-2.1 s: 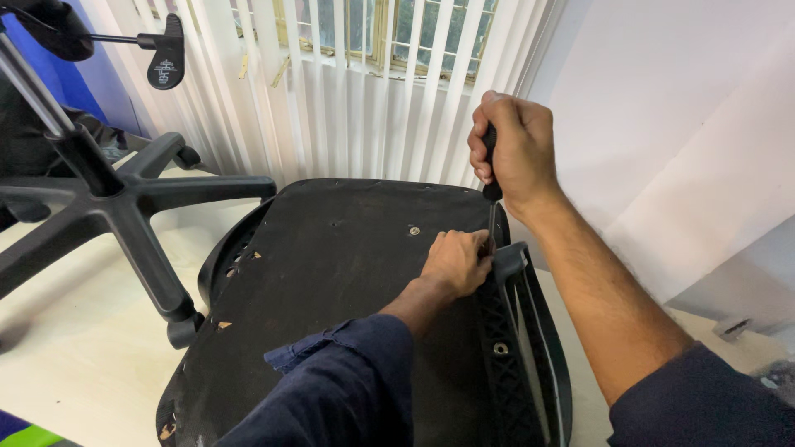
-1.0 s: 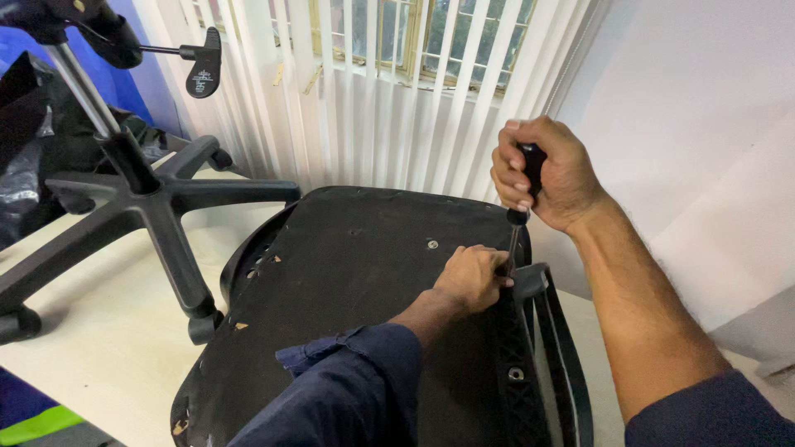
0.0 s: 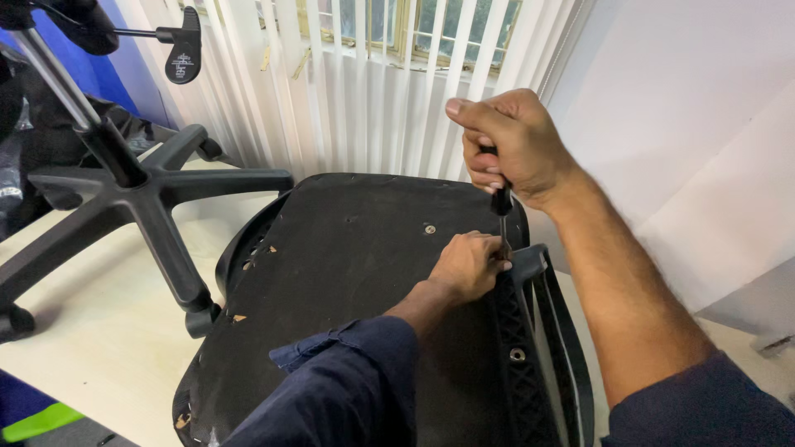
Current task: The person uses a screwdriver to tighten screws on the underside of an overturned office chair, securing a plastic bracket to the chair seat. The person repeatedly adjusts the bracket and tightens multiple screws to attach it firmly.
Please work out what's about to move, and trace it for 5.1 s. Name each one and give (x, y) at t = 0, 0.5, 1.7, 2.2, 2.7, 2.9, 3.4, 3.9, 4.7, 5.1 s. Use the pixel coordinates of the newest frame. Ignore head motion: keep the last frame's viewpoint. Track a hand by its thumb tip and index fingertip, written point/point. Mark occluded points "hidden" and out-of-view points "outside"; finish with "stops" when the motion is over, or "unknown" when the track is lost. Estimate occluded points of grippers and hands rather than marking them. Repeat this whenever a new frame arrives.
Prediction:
black-handled screwdriver: (502, 200) (515, 142) (517, 203) (519, 191) (516, 195) (515, 196) (512, 200) (509, 196) (509, 192) (487, 194)
right hand: (455, 108)/(493, 152) (492, 97)/(490, 133) (543, 82)/(523, 136) (507, 92)/(526, 133) (523, 87)/(493, 136) (507, 96)/(485, 155) (510, 105)/(535, 146) (517, 90)/(506, 133) (522, 76)/(519, 133) (457, 107)/(472, 146)

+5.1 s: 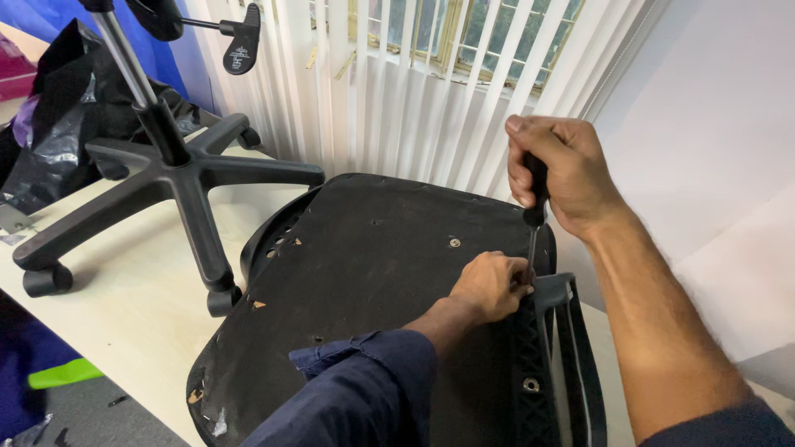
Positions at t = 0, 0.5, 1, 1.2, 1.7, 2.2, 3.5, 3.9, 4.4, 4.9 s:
black-handled screwdriver: (534, 214) (541, 223) (547, 233) (554, 217) (563, 220) (572, 222) (569, 216) (553, 214) (570, 216) (553, 209)
right hand: (515, 124)/(525, 164) (556, 131)/(533, 156) (529, 157)/(558, 196) (559, 129)/(549, 148) (585, 122)/(560, 151) (575, 123)/(597, 168) (570, 116)/(584, 164) (565, 120)/(568, 130) (595, 113)/(584, 159) (554, 117)/(559, 128)

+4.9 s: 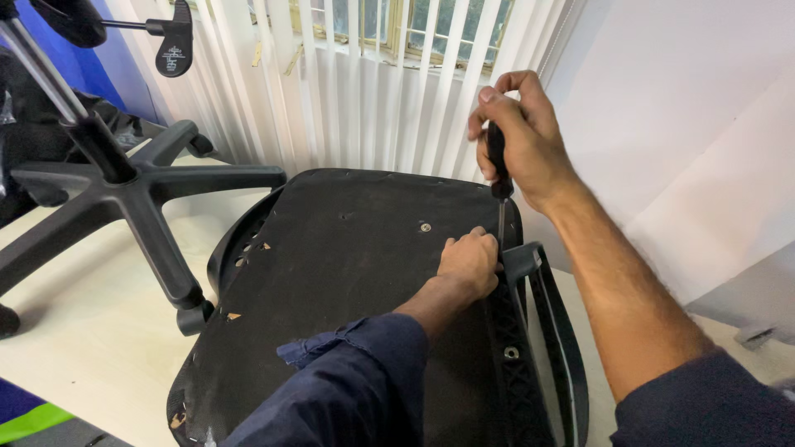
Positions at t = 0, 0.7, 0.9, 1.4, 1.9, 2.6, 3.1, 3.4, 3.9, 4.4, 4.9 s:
black-handled screwdriver: (502, 186) (495, 202) (502, 200) (544, 136) (503, 203) (496, 198) (506, 230) (519, 199) (559, 143) (513, 222) (512, 191)
right hand: (489, 96)/(497, 107) (480, 105)/(482, 153) (477, 115)/(509, 153) (518, 89)/(519, 119) (505, 97)/(497, 148) (490, 95)/(484, 131) (507, 102)/(492, 158) (495, 115)/(523, 162) (541, 96)/(531, 121) (546, 85)/(518, 144) (487, 96)/(514, 145)

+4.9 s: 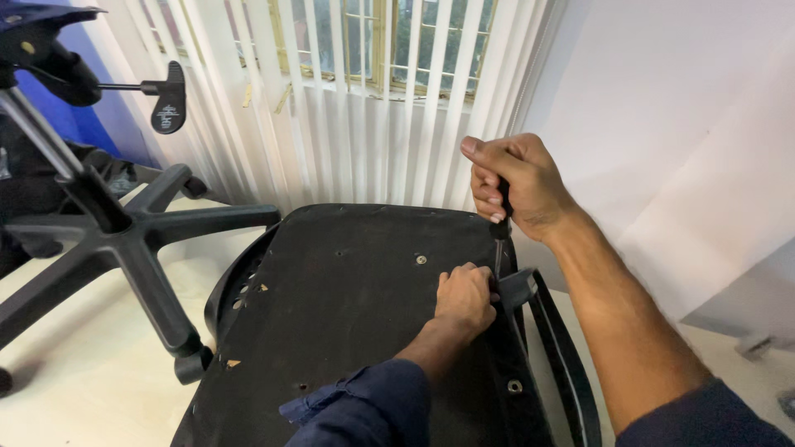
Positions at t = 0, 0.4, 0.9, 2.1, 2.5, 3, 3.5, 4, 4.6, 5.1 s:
black-handled screwdriver: (499, 227) (492, 176) (495, 234) (494, 233) (489, 235) (502, 189) (507, 229) (459, 242) (509, 195) (531, 228)
right hand: (470, 140)/(499, 184) (464, 142)/(467, 163) (484, 140)/(495, 188) (494, 138)/(490, 185) (462, 150)/(479, 191) (484, 155)/(482, 169) (508, 138)/(512, 177) (402, 188)/(418, 217) (496, 156)/(482, 198) (537, 134)/(558, 172)

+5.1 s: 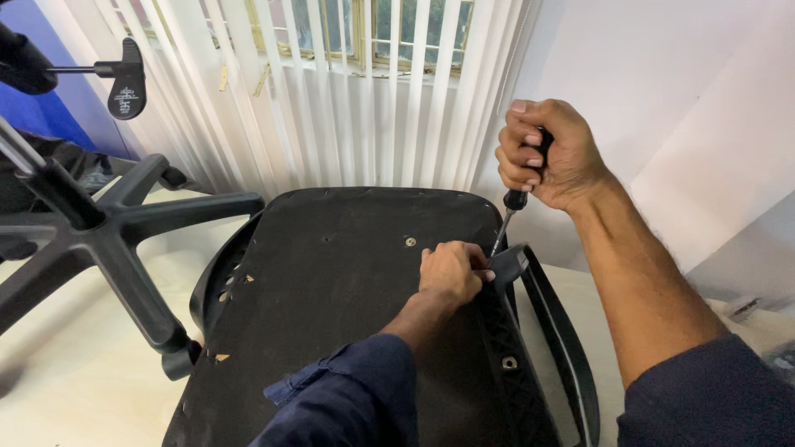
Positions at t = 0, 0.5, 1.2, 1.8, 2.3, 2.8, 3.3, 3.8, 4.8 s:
black-handled screwdriver: (517, 197) (504, 155) (481, 159) (514, 152) (502, 196) (509, 192) (491, 193) (508, 194) (445, 166)
left hand: (492, 276)/(486, 270) (489, 274)/(483, 268) (493, 263)/(478, 265) (491, 273)/(485, 268) (486, 274)/(481, 272) (489, 272)/(480, 268) (490, 273)/(480, 268) (487, 279)/(484, 257) (510, 287)/(487, 261)
right hand: (520, 97)/(542, 138) (485, 113)/(476, 128) (467, 121)/(460, 164) (502, 107)/(488, 141) (480, 128)/(478, 164) (513, 96)/(521, 137) (482, 103)/(488, 114) (522, 104)/(505, 130) (422, 138)/(435, 178)

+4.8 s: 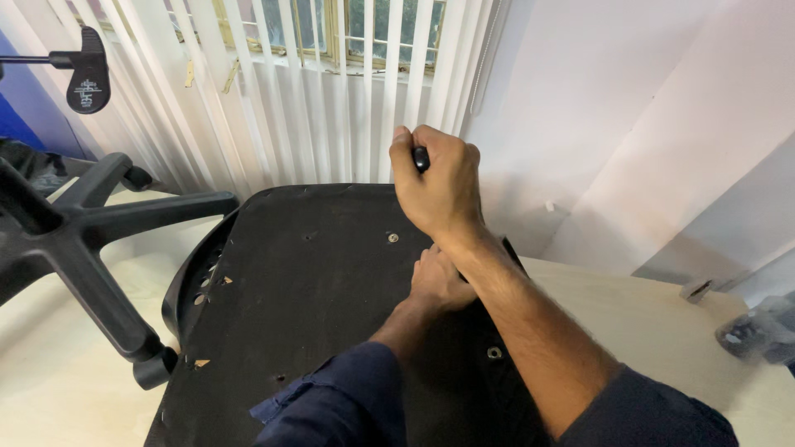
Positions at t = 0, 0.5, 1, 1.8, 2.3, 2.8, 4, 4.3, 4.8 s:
black-handled screwdriver: (422, 161) (476, 197) (534, 286) (539, 325) (543, 350) (559, 425) (556, 422) (546, 416) (527, 429)
black office chair seat: (335, 332) (335, 332) (335, 332) (340, 339) (350, 342) (355, 348) (387, 375) (399, 393) (403, 415)
black plastic armrest bracket: (494, 353) (494, 353) (502, 350) (497, 356) (507, 355) (504, 355) (491, 355) (490, 352) (476, 349)
left hand: (488, 281)/(465, 256) (498, 295)/(461, 255) (370, 283)/(352, 265) (212, 311)/(177, 339) (220, 311)/(182, 345) (214, 321)/(182, 345) (505, 297)/(444, 270) (500, 287)/(446, 260) (508, 295)/(444, 253)
right hand: (399, 133)/(413, 174) (439, 107)/(446, 148) (484, 285)/(521, 284) (496, 340)/(508, 351) (508, 331)/(505, 349) (513, 332)/(513, 340) (511, 328)/(504, 344) (508, 322)/(512, 353) (489, 334)/(485, 363)

